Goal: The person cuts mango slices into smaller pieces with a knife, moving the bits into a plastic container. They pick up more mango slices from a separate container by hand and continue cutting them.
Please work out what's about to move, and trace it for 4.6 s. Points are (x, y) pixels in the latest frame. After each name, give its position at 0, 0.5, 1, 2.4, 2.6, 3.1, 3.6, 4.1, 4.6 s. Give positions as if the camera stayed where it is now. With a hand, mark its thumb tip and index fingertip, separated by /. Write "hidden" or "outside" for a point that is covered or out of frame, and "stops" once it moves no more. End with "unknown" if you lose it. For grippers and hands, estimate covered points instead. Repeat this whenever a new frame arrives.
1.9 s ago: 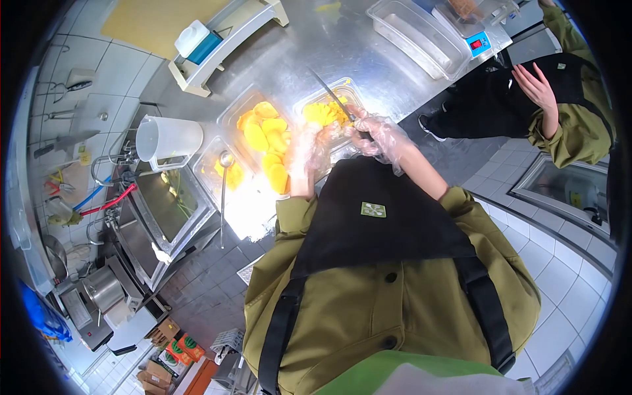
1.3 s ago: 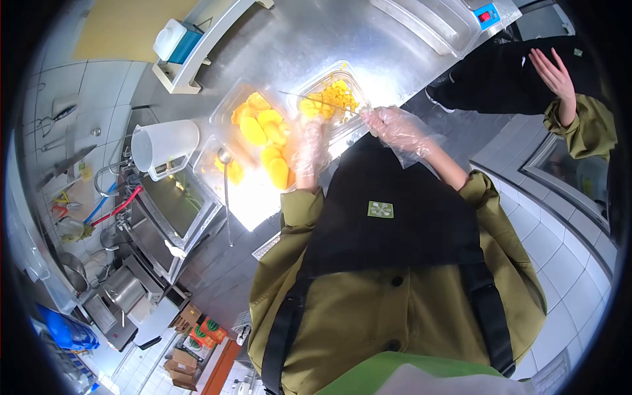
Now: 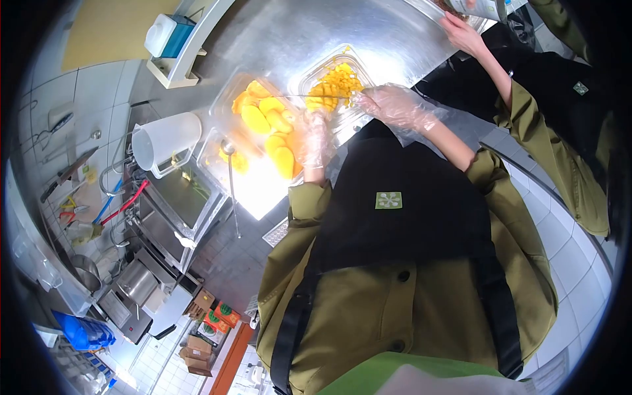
scored mango slice: (321, 97) (330, 104) (327, 101) (323, 106) (322, 106) (330, 105) (328, 108) (324, 111) (316, 105)
left hand: (318, 115)/(320, 115) (336, 118)/(334, 115) (330, 114)/(334, 120) (329, 121)/(326, 116) (311, 125)/(315, 118) (331, 129)/(330, 126) (327, 129)/(325, 123) (319, 130)/(320, 124) (308, 115)/(311, 94)
right hand: (356, 101)/(371, 103) (353, 100)/(367, 107) (355, 109)/(373, 110) (342, 100)/(361, 99) (345, 106)/(362, 103) (345, 101)/(359, 98) (349, 102)/(367, 102) (351, 99)/(364, 94) (353, 111)/(362, 111)

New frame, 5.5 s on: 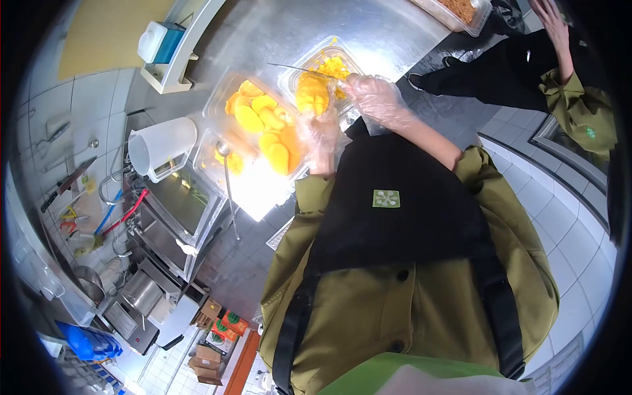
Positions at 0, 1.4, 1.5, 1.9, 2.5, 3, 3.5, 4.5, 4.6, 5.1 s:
kitchen knife: (321, 73) (335, 57) (334, 60) (338, 70) (321, 62) (313, 67) (308, 63) (300, 65) (302, 68) (318, 46)
scored mango slice: (312, 94) (305, 97) (304, 97) (309, 96) (302, 96) (298, 95) (299, 88) (314, 99) (313, 99) (315, 79)
left hand: (307, 111)/(307, 91) (305, 112)/(306, 95) (301, 113)/(304, 96) (316, 114)/(309, 105) (290, 110)/(301, 82) (281, 108)/(300, 81) (286, 105)/(290, 80) (295, 111)/(291, 107) (294, 102)/(288, 99) (323, 89)/(315, 86)
right hand: (345, 88)/(355, 87) (355, 66)/(363, 70) (354, 72)/(364, 75) (350, 88)/(362, 82) (347, 77)/(356, 83) (341, 83)/(352, 88) (340, 73)/(349, 73) (326, 80)/(320, 83) (328, 85)/(324, 87) (325, 66)/(328, 71)

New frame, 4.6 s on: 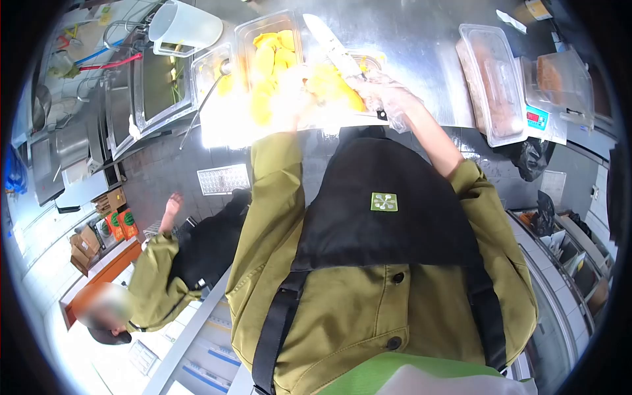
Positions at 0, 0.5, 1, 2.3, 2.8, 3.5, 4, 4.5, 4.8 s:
kitchen knife: (341, 56) (367, 52) (349, 65) (337, 67) (345, 72) (343, 65) (352, 64) (357, 67) (340, 79)
scored mango slice: (327, 85) (342, 72) (330, 63) (332, 76) (333, 78) (334, 79) (336, 79) (333, 83) (338, 81)
left hand: (311, 76)/(309, 70) (341, 84)/(337, 77) (339, 75)/(330, 61) (335, 86)/(324, 72) (331, 83)/(326, 76) (333, 85)/(326, 78) (333, 85)/(327, 80) (332, 98)/(329, 87) (337, 90)/(330, 80)
right hand: (348, 84)/(343, 83) (358, 69)/(356, 74) (368, 84)/(373, 91) (350, 85)/(361, 89) (359, 87)/(365, 99) (360, 75)/(366, 91) (365, 75)/(369, 88) (370, 74)/(374, 91) (363, 92)/(372, 99)

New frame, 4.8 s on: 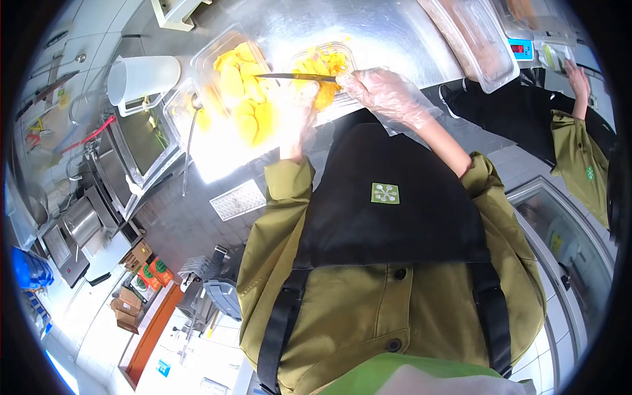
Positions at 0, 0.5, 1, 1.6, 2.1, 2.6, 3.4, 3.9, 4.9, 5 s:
kitchen knife: (313, 77) (306, 66) (312, 67) (310, 81) (307, 76) (309, 61) (313, 80) (320, 59) (333, 74) (334, 76)
scored mango slice: (312, 79) (308, 78) (309, 79) (310, 79) (312, 78) (315, 82) (311, 86) (308, 85) (225, 63) (228, 62)
left hand: (314, 89)/(304, 80) (326, 93)/(310, 83) (323, 91)/(307, 83) (324, 91)/(310, 84) (322, 88)/(306, 81) (318, 91)/(304, 82) (313, 100)/(300, 89) (297, 93)/(295, 79) (229, 64)/(223, 74) (237, 57)/(231, 64)
right hand: (343, 84)/(354, 87) (334, 79)/(339, 73) (336, 68)/(351, 77) (334, 78)/(356, 89) (333, 84)/(342, 79) (338, 73)/(343, 68) (343, 93)/(347, 84) (352, 68)/(359, 82) (359, 83)/(372, 84) (361, 85)/(373, 82)

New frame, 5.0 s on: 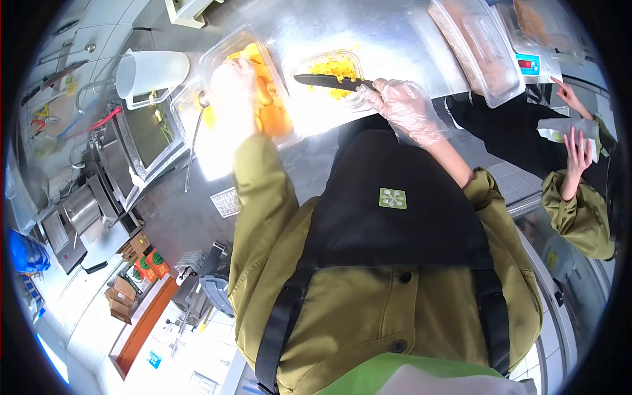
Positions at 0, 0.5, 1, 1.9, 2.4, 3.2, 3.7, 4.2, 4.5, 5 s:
kitchen knife: (341, 83) (372, 92) (392, 92) (413, 100) (366, 42) (356, 85) (362, 89) (357, 104) (366, 114) (357, 88)
smooth oval mango slice: hidden hidden hidden hidden (289, 73) (317, 72) (337, 74) (325, 75) (320, 72) (335, 73)
left hand: (246, 59)/(240, 65) (354, 90)/(350, 80) (253, 74)/(252, 76) (251, 67)/(243, 68) (279, 50)/(281, 47) (271, 66)/(313, 40) (302, 50)/(331, 32) (300, 56)/(331, 39) (284, 52)/(322, 34) (293, 45)/(330, 28)
right hand: (367, 94)/(378, 91) (387, 103)/(397, 93) (414, 112)/(428, 113) (426, 122)/(432, 126) (361, 85)/(371, 86) (389, 122)/(380, 91) (399, 133)/(386, 105) (409, 159)/(387, 123) (418, 164)/(395, 128) (401, 149)/(387, 107)

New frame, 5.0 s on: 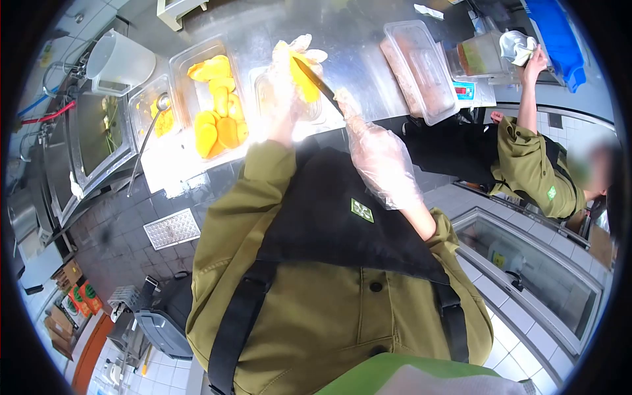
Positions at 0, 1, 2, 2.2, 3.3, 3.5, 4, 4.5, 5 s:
kitchen knife: (323, 89) (330, 89) (331, 88) (338, 90) (338, 91) (337, 89) (342, 96) (350, 90) (347, 91)
smooth oval mango slice: (303, 78) (303, 74) (310, 76) (314, 80) (309, 71) (315, 68) (315, 67) (312, 67) (319, 65)
left hand: (276, 46)/(305, 42) (287, 44)/(306, 41) (291, 43)/(317, 47) (300, 45)/(325, 51) (280, 57)/(307, 49) (286, 54)/(315, 43) (290, 52)/(323, 47) (284, 49)/(321, 44) (291, 52)/(324, 50)
right hand: (357, 143)/(347, 106) (365, 137)/(352, 104) (362, 132)/(351, 98) (371, 133)/(355, 98) (358, 136)/(356, 103) (360, 138)/(356, 103) (370, 140)/(361, 104) (378, 134)/(369, 99) (375, 131)/(365, 99)

